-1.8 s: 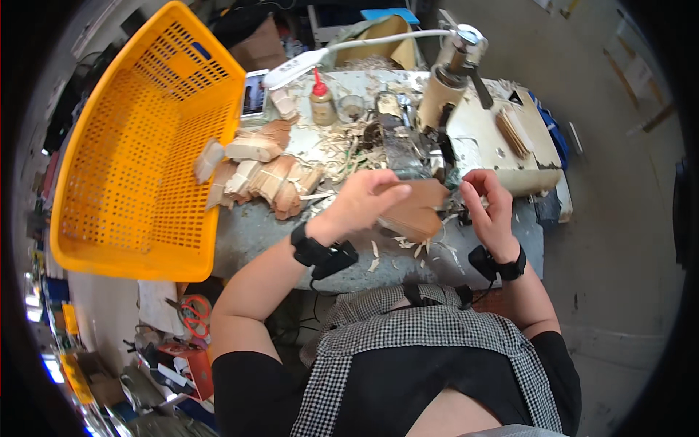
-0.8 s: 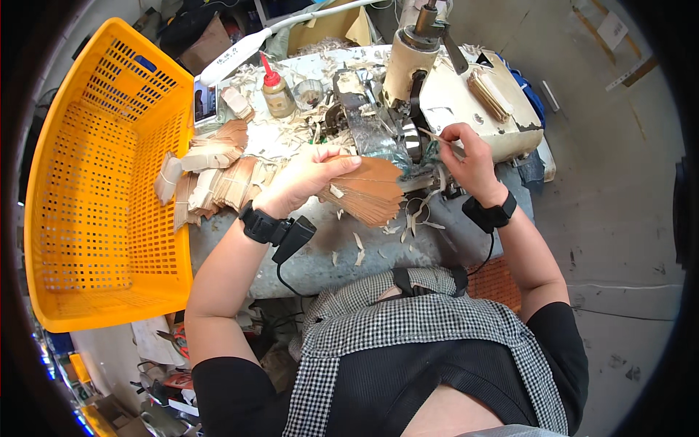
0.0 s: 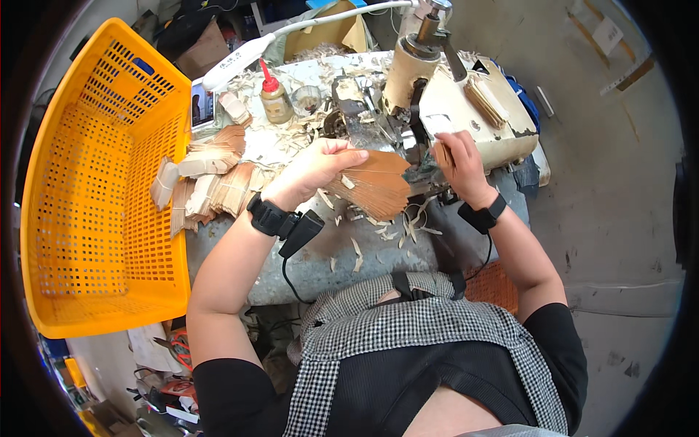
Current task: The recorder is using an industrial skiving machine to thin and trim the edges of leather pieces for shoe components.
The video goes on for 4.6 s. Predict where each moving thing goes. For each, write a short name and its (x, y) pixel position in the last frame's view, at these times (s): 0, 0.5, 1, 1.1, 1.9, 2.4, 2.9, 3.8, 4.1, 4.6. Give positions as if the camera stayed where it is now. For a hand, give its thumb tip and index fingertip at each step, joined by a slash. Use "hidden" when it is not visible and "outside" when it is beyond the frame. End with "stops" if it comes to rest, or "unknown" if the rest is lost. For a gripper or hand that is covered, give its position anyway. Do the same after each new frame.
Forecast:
fanned bunch of brown leather pieces: (375, 184) (376, 186) (373, 189) (372, 189) (388, 183) (389, 187) (388, 187) (388, 187) (371, 183) (367, 193)
left hand: (366, 153)/(364, 163) (368, 162)/(367, 168) (368, 164)/(365, 170) (365, 166)/(364, 171) (381, 158)/(378, 164) (383, 165)/(378, 170) (383, 165)/(380, 169) (378, 161)/(371, 168) (367, 158)/(361, 166) (368, 169)/(365, 174)
right hand: (439, 157)/(438, 133) (443, 151)/(443, 138) (437, 150)/(438, 122) (443, 144)/(441, 122) (418, 166)/(428, 141) (419, 164)/(426, 142) (422, 158)/(431, 135) (423, 160)/(433, 137) (426, 162)/(441, 137) (430, 157)/(444, 135)

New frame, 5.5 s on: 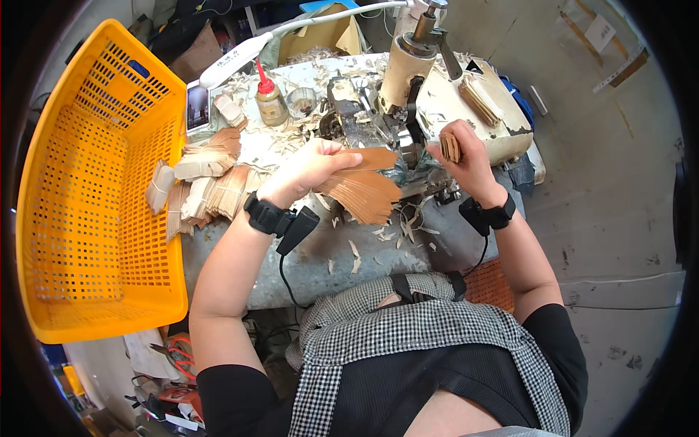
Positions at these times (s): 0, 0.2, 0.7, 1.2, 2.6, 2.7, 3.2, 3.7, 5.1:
fanned bunch of brown leather pieces: (364, 188) (384, 188) (382, 183) (383, 188) (380, 186) (381, 188) (384, 191) (375, 182) (367, 183)
compact stack of brown leather pieces: (450, 147) (427, 155) (425, 155) (424, 156) (430, 149) (427, 151) (428, 150) (435, 150) (427, 155)
left hand: (363, 158)/(359, 168) (377, 161)/(368, 168) (378, 162)/(368, 167) (377, 166)/(369, 171) (377, 161)/(367, 167) (381, 166)/(372, 170) (385, 161)/(372, 168) (377, 160)/(364, 166) (376, 160)/(367, 172)
right hand: (432, 153)/(441, 135) (419, 162)/(426, 140) (419, 167)/(426, 142) (423, 167)/(426, 143) (421, 169)/(427, 135) (421, 168)/(426, 138) (421, 166)/(429, 136) (431, 163)/(432, 134) (425, 172)/(426, 140)

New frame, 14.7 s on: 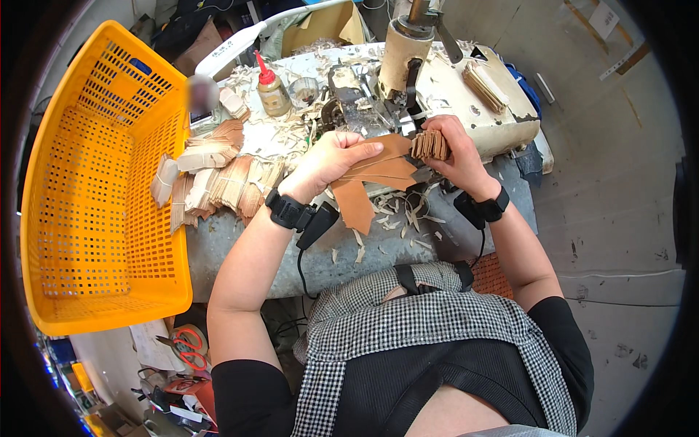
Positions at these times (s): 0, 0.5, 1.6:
compact stack of brown leather pieces: (429, 144) (431, 144) (443, 136)
right hand: (427, 160)/(429, 131) (428, 159)/(429, 130) (435, 151)/(439, 119)

